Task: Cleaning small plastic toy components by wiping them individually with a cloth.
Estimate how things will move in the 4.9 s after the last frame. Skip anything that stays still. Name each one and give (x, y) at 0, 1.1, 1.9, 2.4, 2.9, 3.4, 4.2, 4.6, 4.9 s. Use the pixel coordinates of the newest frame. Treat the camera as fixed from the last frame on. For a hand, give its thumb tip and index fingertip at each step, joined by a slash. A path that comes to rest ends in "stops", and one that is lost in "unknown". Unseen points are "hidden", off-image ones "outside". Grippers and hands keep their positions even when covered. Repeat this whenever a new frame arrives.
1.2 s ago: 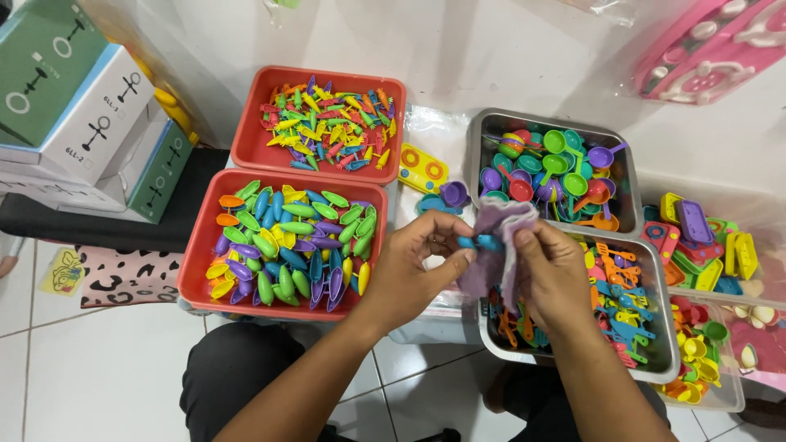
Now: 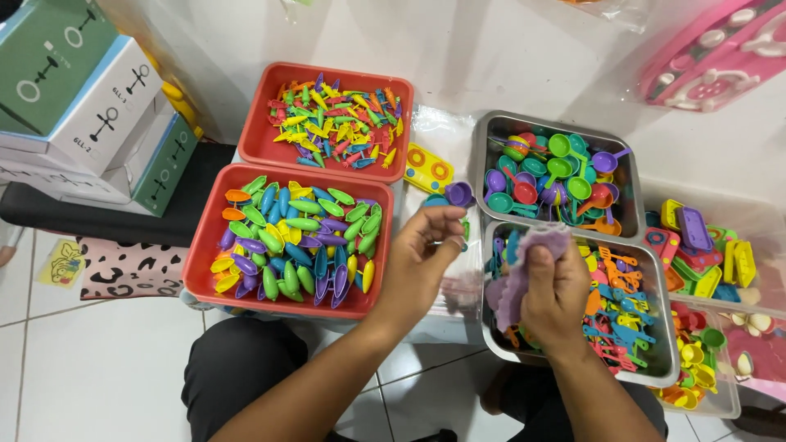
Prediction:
purple cloth: (526, 270) (509, 269) (542, 238) (522, 256) (490, 252) (473, 253) (484, 266) (482, 307) (486, 276)
small blue plastic toy piece: hidden (495, 227) (455, 244) hidden hidden hidden hidden (441, 254) (441, 254)
left hand: (461, 242)/(465, 212) (482, 261)/(489, 224) (436, 234)/(457, 206) (490, 256)/(494, 246) (482, 245)/(479, 235) (490, 254)/(471, 226) (486, 256)/(473, 218) (481, 296)/(477, 284) (455, 276)/(456, 262)
right hand: (542, 243)/(524, 261) (497, 248)/(501, 244) (617, 196)/(569, 210) (529, 226)/(536, 229) (487, 270)/(503, 237) (501, 255)/(489, 243) (491, 265)/(498, 252) (503, 311)/(493, 270) (517, 249)/(512, 243)

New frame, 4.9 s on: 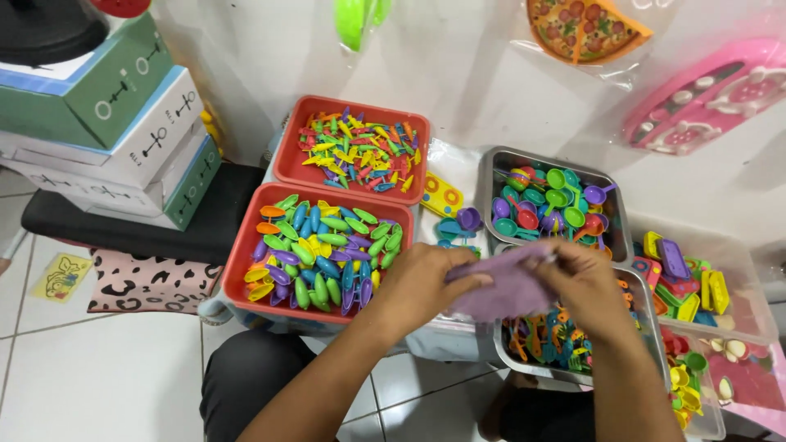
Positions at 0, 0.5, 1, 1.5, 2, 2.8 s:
purple cloth: (504, 284) (494, 143) (484, 158) (494, 162) stops
small blue plastic toy piece: (459, 267) (459, 267) (459, 267) (459, 267) (459, 267) (449, 252)
left hand: (478, 283)/(477, 272) (460, 277)/(460, 260) (449, 276)/(458, 260) (443, 282)/(452, 263) (434, 284)/(444, 278) (429, 278)/(433, 275)
right hand: (526, 264)/(521, 258) (521, 133)/(529, 120) (491, 189)/(497, 171) (504, 193)/(515, 166) (491, 263)/(504, 248) (462, 262)/(465, 252)

